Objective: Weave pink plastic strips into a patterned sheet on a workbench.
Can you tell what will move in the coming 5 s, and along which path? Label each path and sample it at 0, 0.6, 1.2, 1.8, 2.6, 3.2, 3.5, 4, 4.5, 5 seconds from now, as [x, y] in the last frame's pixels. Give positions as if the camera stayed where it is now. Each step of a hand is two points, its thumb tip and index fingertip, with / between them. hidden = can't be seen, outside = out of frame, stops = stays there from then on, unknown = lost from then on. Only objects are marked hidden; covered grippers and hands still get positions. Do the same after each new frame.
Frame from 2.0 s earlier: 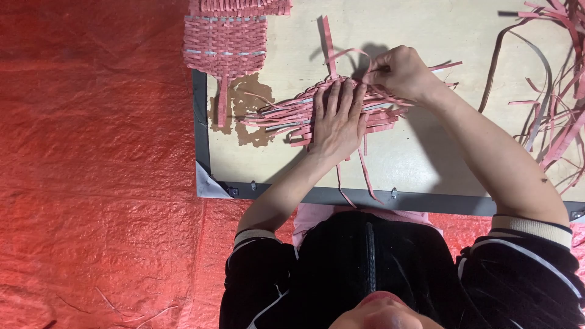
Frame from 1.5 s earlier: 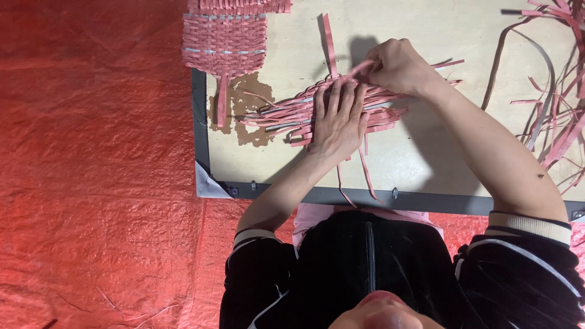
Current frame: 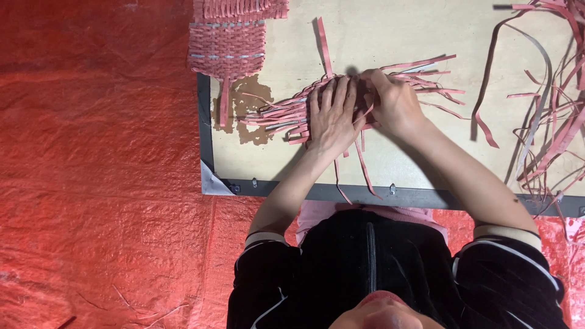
partly woven pink sheet with loose strip ends: [339, 106] [337, 108] [337, 117] [324, 139] [343, 117] stops
left hand: [362, 111]/[352, 81] [365, 112]/[354, 85] [306, 129]/[303, 102] [298, 126]/[299, 112] [318, 86]/[316, 80] [318, 101]/[314, 94] [312, 102]/[313, 99] [316, 94]/[319, 93] [315, 102]/[315, 102] [316, 101]/[315, 99]
right hand: [378, 93]/[366, 77] [371, 94]/[365, 85] [367, 86]/[360, 82] [324, 95]/[305, 86] [329, 72]/[315, 64] [332, 86]/[324, 88] [340, 87]/[326, 87] [330, 88]/[326, 89] [326, 94]/[326, 93] [324, 90]/[328, 94]

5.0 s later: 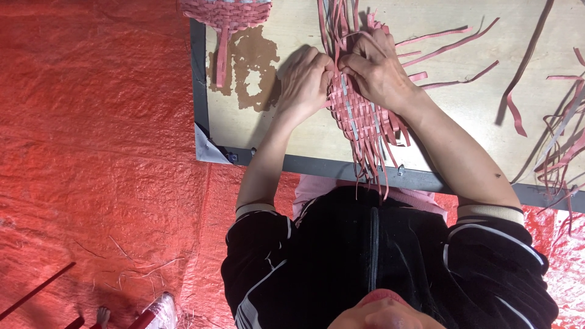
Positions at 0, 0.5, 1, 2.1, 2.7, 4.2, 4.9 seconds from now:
left hand: [328, 72]/[327, 70] [330, 61]/[329, 61] [327, 60]/[325, 57] [336, 56]/[326, 52] [338, 53]/[323, 57] [333, 75]/[331, 69] [331, 75]/[332, 70]

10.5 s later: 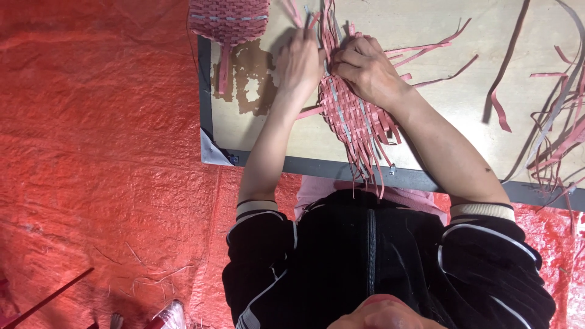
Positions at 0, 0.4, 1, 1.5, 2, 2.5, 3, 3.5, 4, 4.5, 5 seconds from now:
left hand: [325, 50]/[310, 26] [315, 44]/[311, 32] [318, 29]/[313, 40] [312, 25]/[305, 26] [319, 30]/[317, 32] [322, 49]/[325, 51] [326, 72]/[321, 60] [319, 68]/[320, 64] [322, 63]/[317, 55] [319, 70]/[327, 62] [325, 62]/[322, 62]
right hand: [334, 66]/[331, 67] [334, 69]/[333, 69] [331, 67]/[331, 68] [330, 68]/[328, 65] [328, 71]/[327, 66] [329, 66]/[328, 62] [321, 65]/[331, 59] [330, 74]/[337, 76] [329, 70]/[329, 67] [338, 62]/[337, 56] [341, 57]/[333, 63]

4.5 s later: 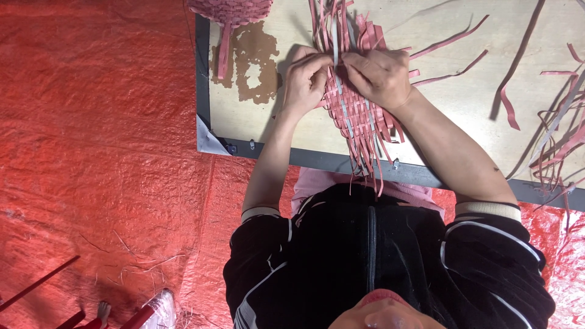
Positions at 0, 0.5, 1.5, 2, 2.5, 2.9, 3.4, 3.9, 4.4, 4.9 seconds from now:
right hand: [345, 63]/[345, 57] [349, 58]/[340, 63] [357, 73]/[342, 76] [348, 67]/[348, 67] [344, 58]/[347, 53] [342, 57]/[339, 46] [345, 62]/[338, 55] [351, 62]/[340, 61] [348, 59]/[347, 59] [341, 83]/[344, 84]

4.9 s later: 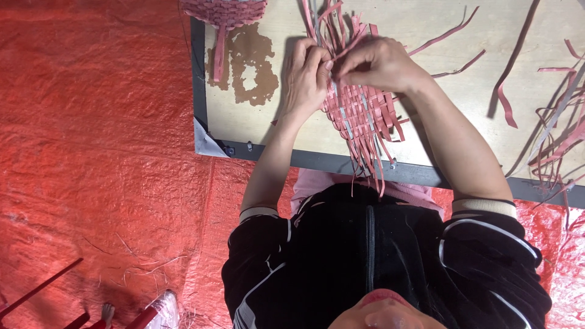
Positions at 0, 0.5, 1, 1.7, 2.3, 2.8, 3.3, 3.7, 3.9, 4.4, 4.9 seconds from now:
left hand: [323, 64]/[323, 61] [313, 71]/[324, 62] [322, 62]/[319, 59] [300, 69]/[314, 59] [302, 68]/[315, 61] [319, 80]/[315, 73] [316, 85]/[314, 80] [316, 83]/[313, 82] [322, 82]/[313, 84] [317, 80]/[312, 84] [316, 73]/[310, 78]
right hand: [337, 81]/[339, 82] [344, 65]/[338, 61] [349, 59]/[340, 65] [348, 61]/[339, 67] [344, 62]/[340, 66] [348, 60]/[343, 65] [349, 62]/[343, 65] [349, 59]/[343, 64] [346, 60]/[343, 63] [346, 68]/[340, 62] [338, 58]/[335, 55]

